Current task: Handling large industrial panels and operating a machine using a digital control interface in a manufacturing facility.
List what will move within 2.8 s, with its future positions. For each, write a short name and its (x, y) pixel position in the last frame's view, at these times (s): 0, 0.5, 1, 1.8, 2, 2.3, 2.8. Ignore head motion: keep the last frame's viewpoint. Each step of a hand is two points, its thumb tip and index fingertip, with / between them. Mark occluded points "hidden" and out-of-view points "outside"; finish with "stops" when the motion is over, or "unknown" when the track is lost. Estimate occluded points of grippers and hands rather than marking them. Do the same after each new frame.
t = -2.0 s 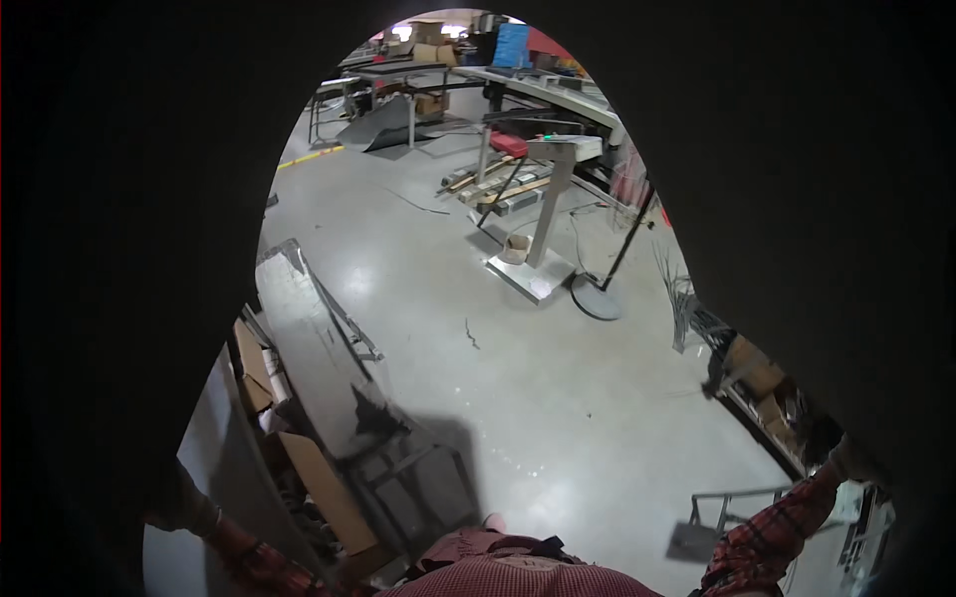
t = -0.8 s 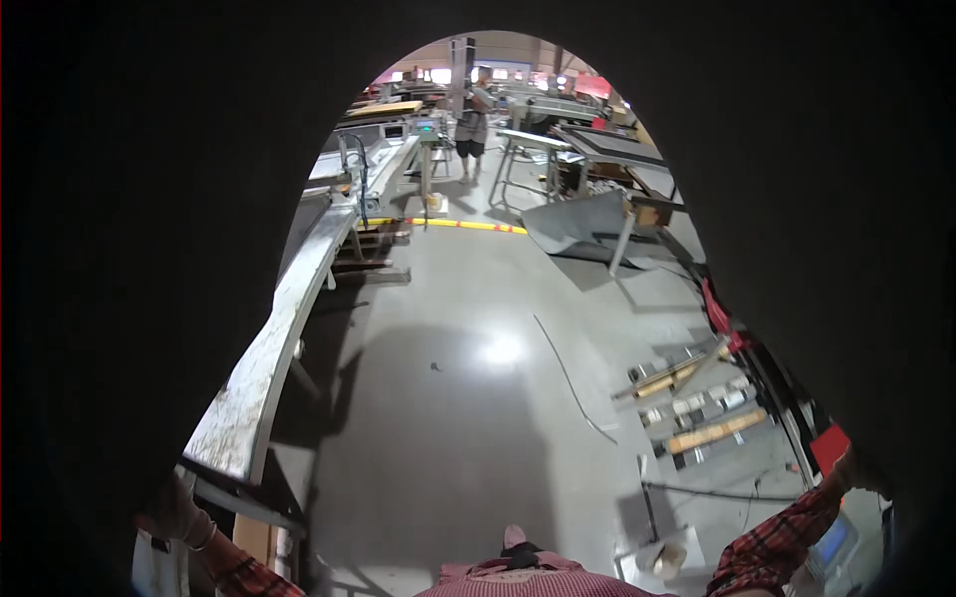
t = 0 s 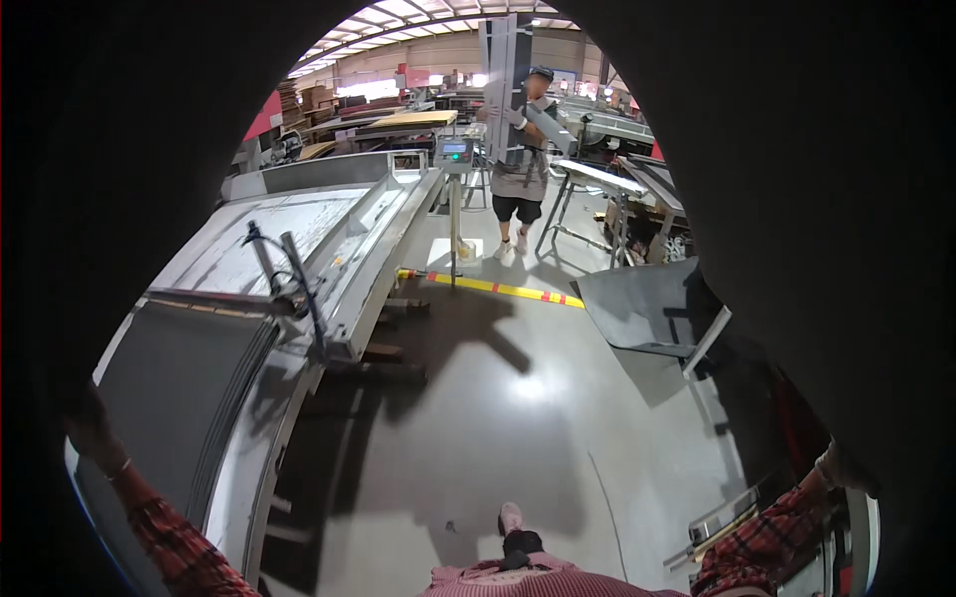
large dark gray foam sheet: (657, 30) (444, 47) (280, 75) (156, 146) (143, 147) (131, 138) (159, 122)
yellow banded wooden spacer: (202, 303) (202, 303) (202, 303) (183, 336) (183, 333) (192, 317) (205, 293)
right hand: (864, 471)/(877, 451) (688, 227)/(697, 221) (549, 152)/(529, 135) (433, 160)/(420, 155) (426, 165)/(413, 161) (418, 168)/(406, 166) (451, 154)/(439, 152)

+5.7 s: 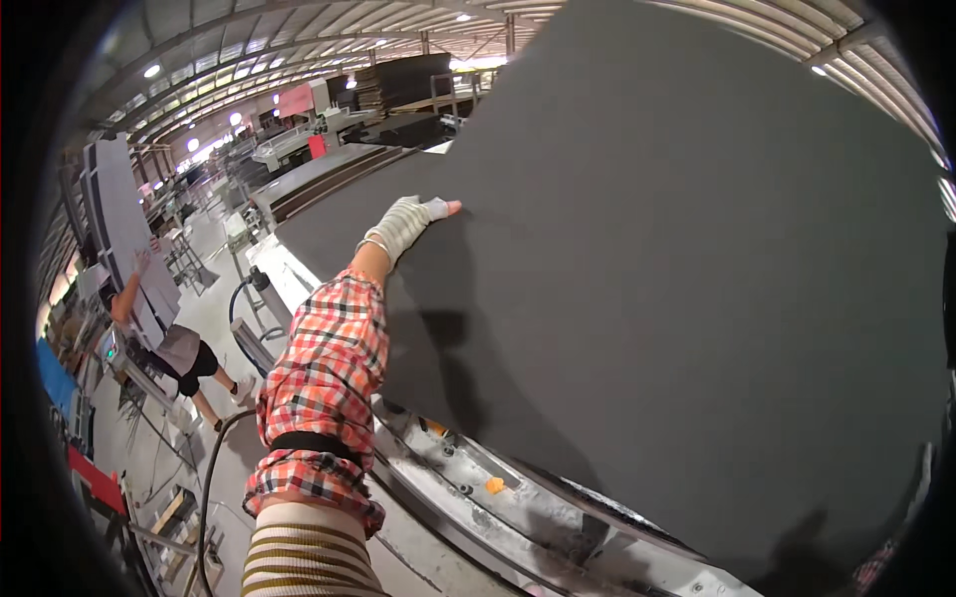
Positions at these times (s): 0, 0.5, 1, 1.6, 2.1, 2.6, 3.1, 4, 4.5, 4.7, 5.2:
large dark gray foam sheet: (657, 298) (645, 346) (642, 347) (572, 264) stops
long brown wooden plank: hidden hidden hidden (327, 185) (327, 185) (327, 185) (327, 185) (327, 185) (306, 216) (294, 259) (328, 250)
left hand: (458, 207)/(441, 211) (488, 281)/(467, 277) (476, 293)/(454, 296) (559, 566)/(587, 543) (296, 545)/(312, 534) (204, 462)/(202, 460) (214, 322)/(216, 322) (286, 221)/(293, 223) (248, 236)/(258, 243) (261, 226)/(272, 232) (252, 245)/(265, 257)

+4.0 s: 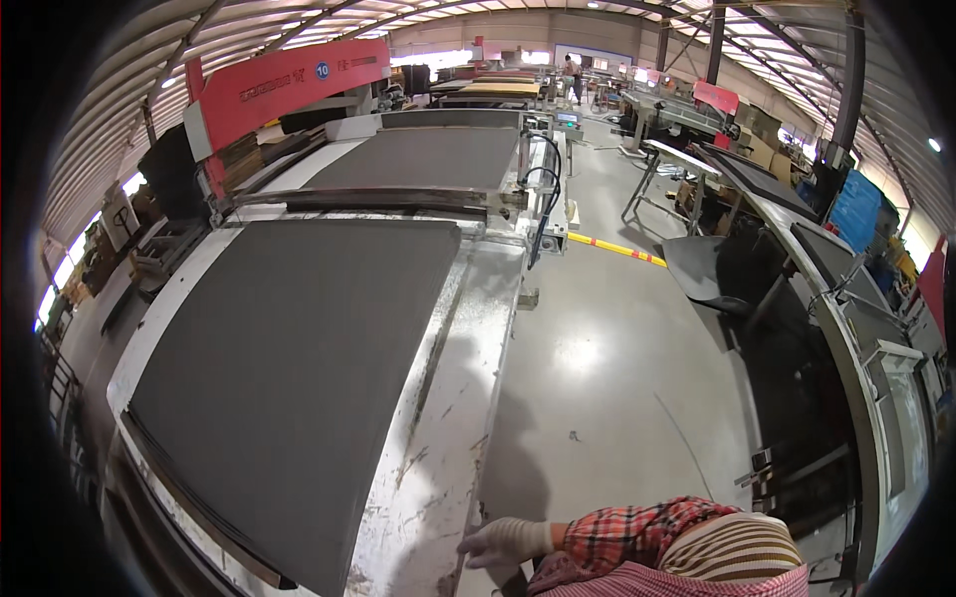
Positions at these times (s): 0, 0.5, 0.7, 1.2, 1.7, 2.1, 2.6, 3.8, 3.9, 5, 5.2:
stack of cut dark gray foam: (291, 358) (291, 358) (291, 358) (291, 358) (291, 358) (291, 358) (291, 358) (285, 378) (282, 377) (234, 440) (244, 483)
long brown wooden plank: (164, 545) outside outside (321, 462) (406, 193) (359, 182) (360, 251) (346, 236) (346, 235) (319, 256) (303, 285)
thin brown wooden strip: (187, 507) (187, 507) (187, 507) (187, 507) (187, 507) (187, 507) (187, 507) (183, 527) (183, 526) outside outside
left hand: outside outside outside (416, 472)/(421, 432) (427, 340)/(415, 334) (421, 477)/(408, 503) (494, 508)/(501, 544) outside outside unknown
right hand: (473, 561)/(457, 547) outside outside/(502, 596) (583, 458)/(561, 438) (455, 196)/(458, 183) (380, 174)/(381, 159) (394, 224)/(388, 223) (399, 245)/(394, 231) (397, 244)/(394, 232) (373, 271)/(370, 262) (339, 308)/(335, 306)

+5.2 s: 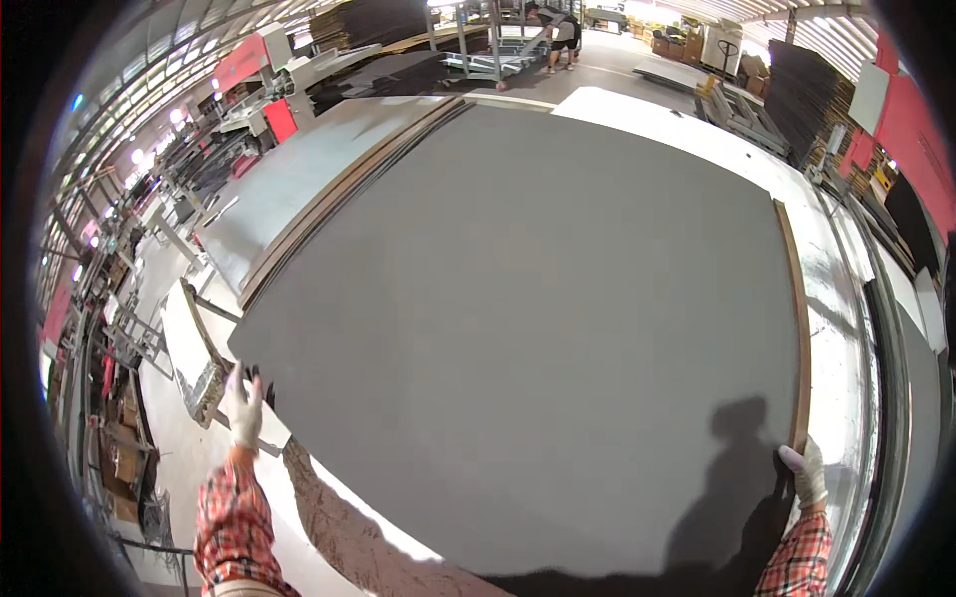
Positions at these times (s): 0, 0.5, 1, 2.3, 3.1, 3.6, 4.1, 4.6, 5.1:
stack of cut dark gray foam: (530, 321) (439, 263) (352, 213) (361, 143) stops
long brown wooden plank: (802, 351) (648, 304) (463, 251) (586, 391) hidden (868, 511) (884, 535) hidden hidden
left hand: (259, 380)/(241, 360) (304, 489)/(281, 464) (312, 497)/(287, 472) (341, 476)/(315, 454) outside (709, 537)/(697, 533) outside unknown
right hand: (785, 452)/(786, 436) (626, 315)/(635, 304) (450, 218)/(479, 219) (654, 576)/(659, 569) outside unknown

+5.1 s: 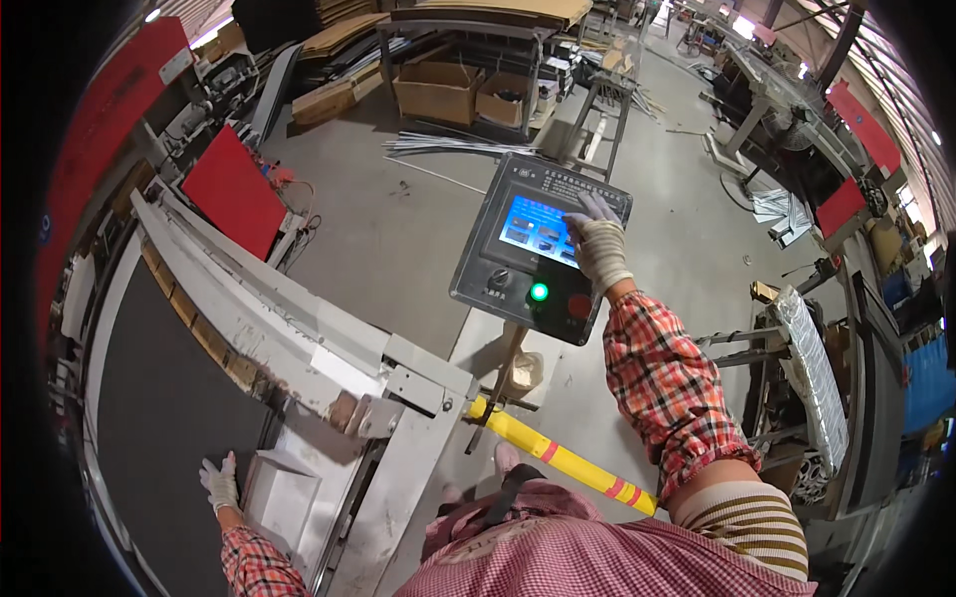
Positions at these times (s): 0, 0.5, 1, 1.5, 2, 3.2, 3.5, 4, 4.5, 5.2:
long wooden stick with hook: (503, 373) (503, 373) (503, 373) (503, 373) (503, 373) (503, 373) (516, 378) (531, 385) outside (125, 471)
left hand: (234, 456)/(205, 461) (231, 461)/(204, 464) (245, 467)/(215, 474) (239, 481)/(211, 488) (240, 492)/(210, 497) (268, 590)/(248, 590) outside outside outside outside
right hand: (571, 230)/(569, 218) (580, 265)/(574, 256) (595, 253)/(589, 250) (593, 238)/(591, 242) (617, 259)/(613, 231) (566, 267)/(563, 255) (500, 360)/(494, 349) (549, 365)/(548, 360) (509, 574)/(505, 562) (195, 474)/(196, 458)

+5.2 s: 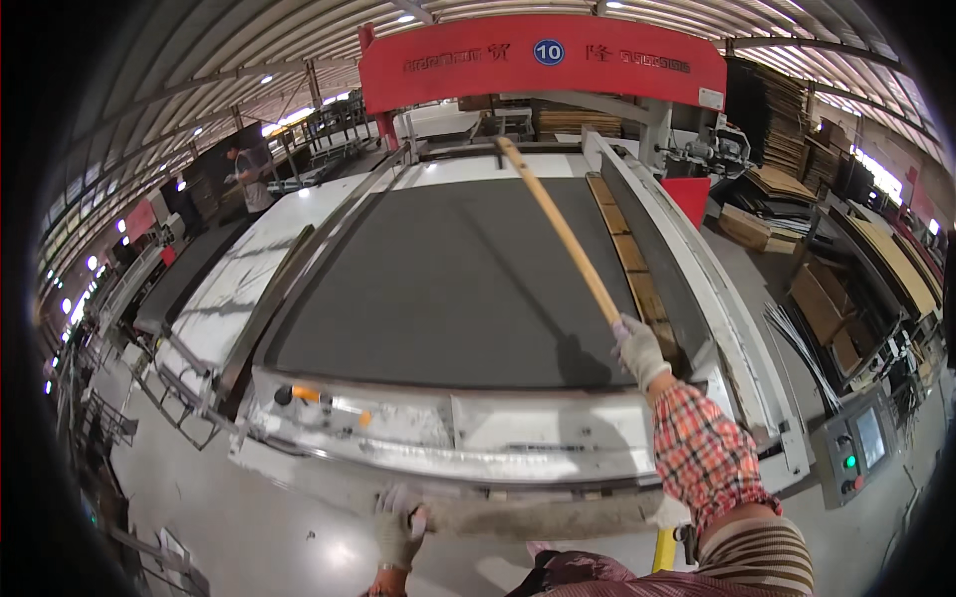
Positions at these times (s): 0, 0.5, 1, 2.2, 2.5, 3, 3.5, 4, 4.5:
long brown wooden plank: (261, 313) (261, 313) (261, 313) (261, 313) (261, 313) (270, 313) (302, 302) (301, 319) (298, 316)
long wooden stick with hook: (568, 239) (603, 208) (589, 222) (477, 233) (446, 238) (383, 233) (418, 218) (333, 280) (330, 303)
left hand: (425, 512)/(409, 488) (413, 532)/(398, 511) (409, 525)/(397, 504) (421, 535)/(407, 508) (324, 553)/(311, 532) (233, 401)/(231, 387) (266, 385)/(267, 375) stops
right hand: (616, 325)/(615, 321) (621, 241)/(618, 246) (617, 272)/(619, 271) (509, 274)/(510, 265) (466, 262)/(467, 274) (411, 263)/(406, 275) (443, 268)/(449, 262) (368, 358)/(385, 361) (358, 365)/(374, 364)

